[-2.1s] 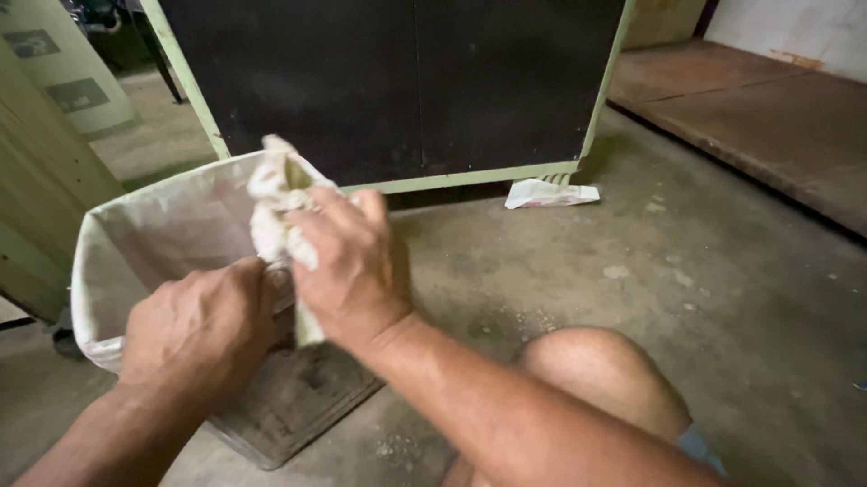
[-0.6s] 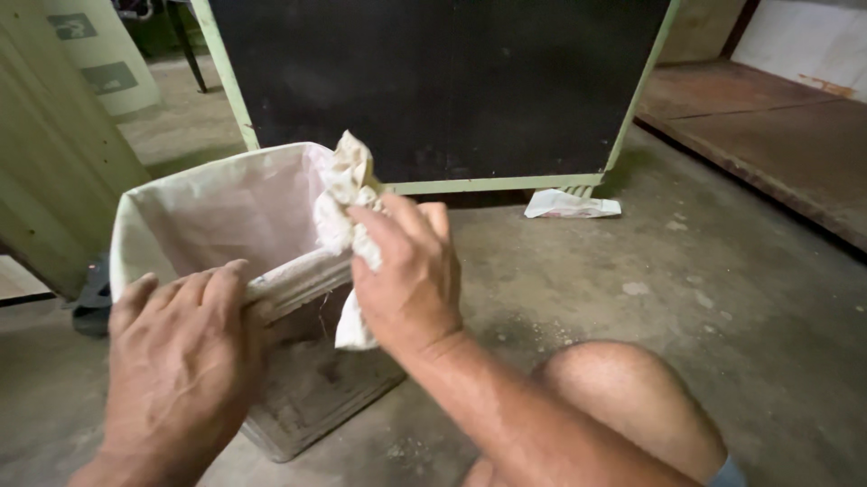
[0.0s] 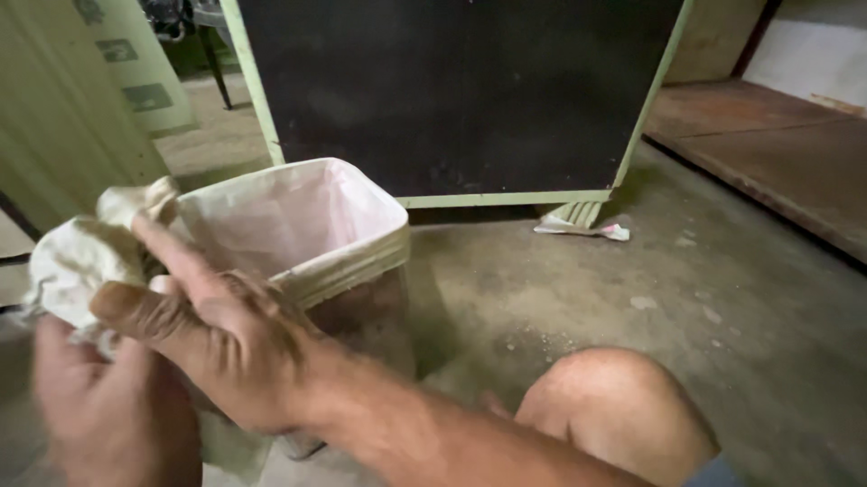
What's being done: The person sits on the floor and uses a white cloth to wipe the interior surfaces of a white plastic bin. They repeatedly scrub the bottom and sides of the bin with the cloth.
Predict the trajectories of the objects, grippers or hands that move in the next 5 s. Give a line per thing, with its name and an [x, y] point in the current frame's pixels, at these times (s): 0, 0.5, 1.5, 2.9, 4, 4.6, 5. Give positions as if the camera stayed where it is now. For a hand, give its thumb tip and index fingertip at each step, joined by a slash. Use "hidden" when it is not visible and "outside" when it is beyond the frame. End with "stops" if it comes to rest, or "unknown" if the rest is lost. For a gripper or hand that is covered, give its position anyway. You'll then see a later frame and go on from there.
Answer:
rectangular plastic bin with white liner: [291, 284] [293, 280] [299, 287] [282, 309] [290, 284] [292, 295] [289, 283]
crumpled white cloth: [92, 260] [176, 291] [160, 274] [292, 246] [342, 245] [367, 255] [366, 254]
left hand: [146, 303]/[122, 259] [171, 282]/[161, 259] [162, 264]/[156, 239] [275, 255]/[279, 233] [304, 289]/[297, 295] [317, 318]/[296, 306] [309, 319]/[290, 311]
right hand: [163, 297]/[148, 225] [205, 303]/[224, 316] [197, 314]/[234, 343] [322, 254]/[318, 195] [336, 295]/[336, 254] [380, 263]/[370, 237] [388, 267]/[372, 235]

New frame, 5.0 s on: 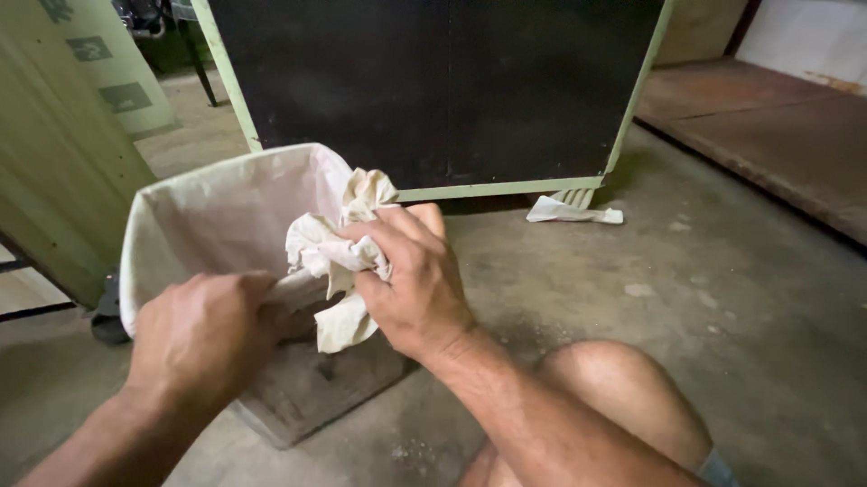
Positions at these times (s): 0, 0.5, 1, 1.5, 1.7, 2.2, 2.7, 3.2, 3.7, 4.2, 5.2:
rectangular plastic bin with white liner: [264, 281] [212, 278] [221, 282] [217, 269] [229, 268] [204, 279] [217, 259] [219, 262] [228, 250] [242, 241] [258, 237]
crumpled white cloth: [341, 250] [294, 273] [298, 373] [271, 360] [307, 342] [286, 344] [289, 309] [344, 256] [307, 192] [291, 187] [297, 227]
left hand: [287, 318]/[268, 310] [247, 390]/[251, 390] [248, 414]/[264, 404] [250, 399]/[261, 394] [269, 391]/[269, 386] [291, 397]/[255, 377] [325, 358]/[283, 313] [363, 286]/[362, 274] [322, 212]/[305, 196] [305, 209]/[294, 200] [310, 237]/[303, 235]
right hand: [365, 263]/[347, 230] [301, 265]/[293, 229] [281, 370]/[287, 362] [273, 344]/[270, 344] [300, 323]/[307, 314] [286, 319]/[303, 313] [318, 256]/[301, 218] [357, 249]/[324, 183] [367, 248]/[326, 188] [365, 245]/[329, 181] [359, 247]/[332, 186]

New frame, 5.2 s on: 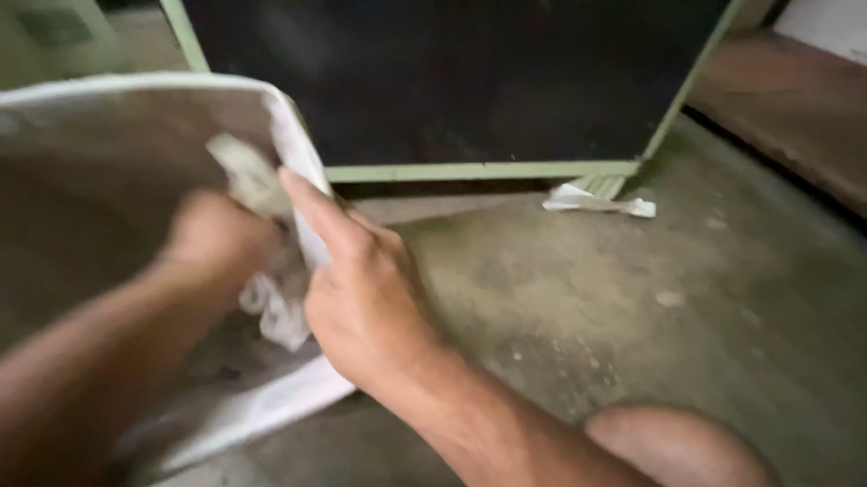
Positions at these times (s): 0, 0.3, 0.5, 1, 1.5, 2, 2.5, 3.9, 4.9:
rectangular plastic bin with white liner: [163, 264] [144, 259] [146, 267] [121, 265] [136, 242] [131, 269] [125, 260] [129, 245] [119, 296]
crumpled white cloth: [263, 216] [278, 218] [307, 246] [250, 159] [294, 202] [247, 155] [298, 255] [294, 260] [213, 360]
left hand: [280, 230]/[272, 225] [317, 258]/[309, 242] [337, 296]/[331, 282] [299, 208]/[302, 180] [338, 262]/[327, 241] [268, 192]/[256, 152] [350, 255]/[356, 239] [309, 319]/[325, 309] [254, 453]/[217, 429]
right hand: [339, 264]/[297, 172] [327, 255]/[278, 158] [325, 254]/[286, 165] [333, 260]/[305, 128] [345, 245]/[328, 125] [338, 239]/[308, 124] [339, 241]/[301, 127] [321, 217]/[317, 115] [231, 374]/[240, 372]

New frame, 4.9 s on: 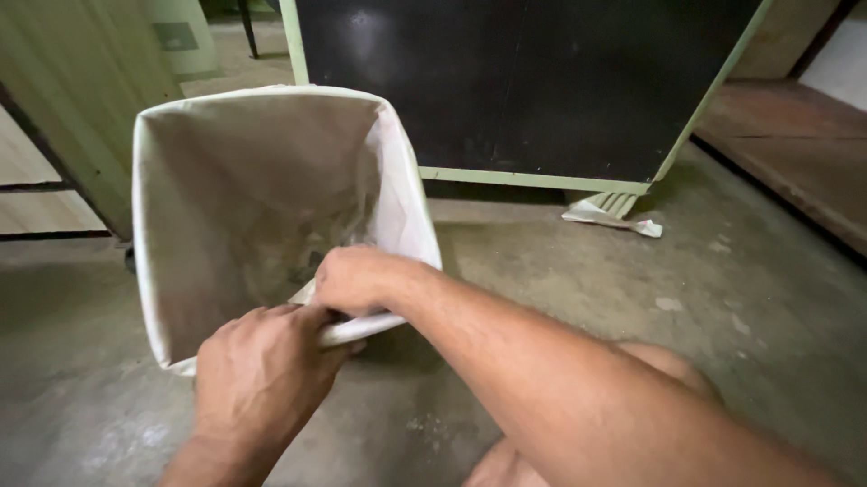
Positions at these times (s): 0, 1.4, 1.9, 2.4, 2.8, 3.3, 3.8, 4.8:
crumpled white cloth: [306, 294] [313, 288] [302, 290] [297, 306] [279, 312] [308, 324] [252, 310] [290, 318]
left hand: [348, 348]/[324, 328] [328, 346]/[314, 337] [334, 355]/[316, 348] [330, 353]/[321, 345] [321, 351]/[317, 353] [315, 351]/[311, 356] [315, 349]/[309, 353] [329, 359]/[317, 347]
right hand: [320, 305]/[321, 308] [327, 311]/[333, 317] [329, 268]/[309, 273] [336, 331]/[340, 323] [311, 324]/[277, 337] [302, 323]/[310, 320] [284, 340]/[286, 337] [331, 326]/[339, 323]

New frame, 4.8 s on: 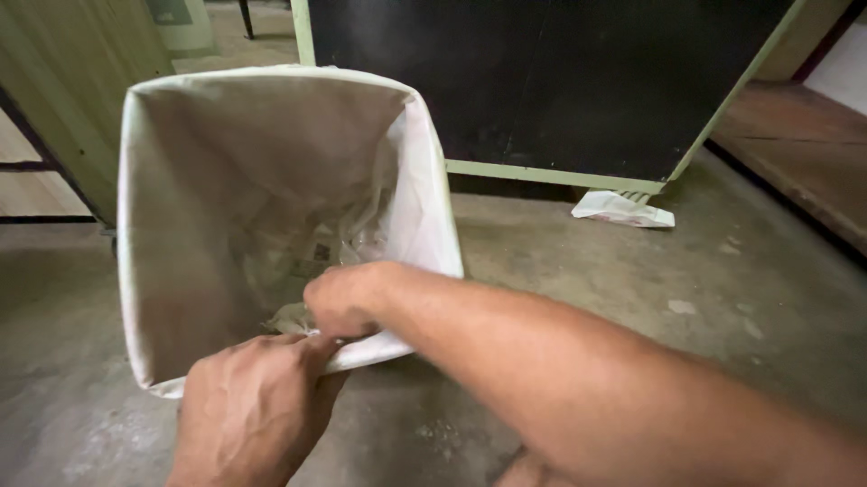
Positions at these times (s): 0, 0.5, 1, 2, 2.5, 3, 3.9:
rectangular plastic bin with white liner: [284, 223] [287, 220] [286, 224] [281, 212] [289, 211] [289, 219] [288, 202]
crumpled white cloth: [295, 321] [345, 309] [335, 166] [369, 198] [327, 291] [311, 297] [313, 279]
left hand: [344, 372]/[330, 358] [345, 362]/[329, 358] [344, 362]/[324, 363] [338, 355]/[318, 356] [347, 360]/[322, 359] [348, 363]/[329, 352] [317, 362]/[302, 315]
right hand: [339, 330]/[346, 326] [390, 317]/[391, 314] [355, 210]/[353, 197] [370, 267]/[368, 250] [378, 295]/[336, 290] [337, 304]/[334, 307] [360, 279]/[322, 269]

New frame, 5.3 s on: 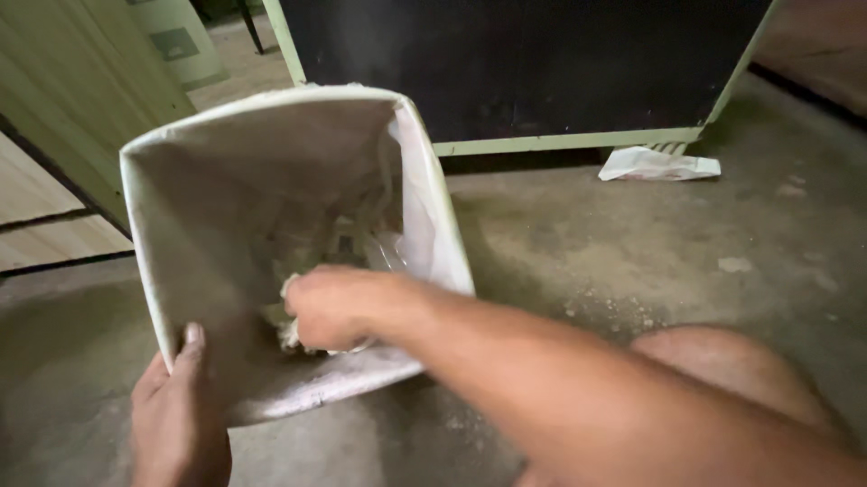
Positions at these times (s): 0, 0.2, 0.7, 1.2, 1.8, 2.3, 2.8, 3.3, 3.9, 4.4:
rectangular plastic bin with white liner: [291, 246] [277, 243] [300, 260] [270, 204] [283, 228] [278, 219] [297, 214] [309, 201] [284, 209] [287, 192]
crumpled white cloth: [293, 325] [293, 332] [333, 311] [317, 207] [389, 228] [365, 259] [371, 231] [372, 216] [359, 226] [343, 255]
left hand: [191, 337]/[205, 354] [186, 337]/[200, 345] [207, 336]/[217, 335] [355, 283]/[357, 267] [402, 273]/[400, 241] [402, 272]/[401, 232] [399, 264]/[392, 224] [394, 252]/[386, 218] [385, 331]/[329, 238] [351, 337]/[324, 332]
right hand: [323, 327]/[307, 326] [323, 358]/[304, 355] [351, 308]/[345, 306] [360, 231]/[330, 229] [409, 287]/[408, 286] [407, 281]/[403, 286] [409, 279]/[400, 279] [403, 264]/[389, 261] [381, 246]/[380, 246] [362, 258]/[316, 256]

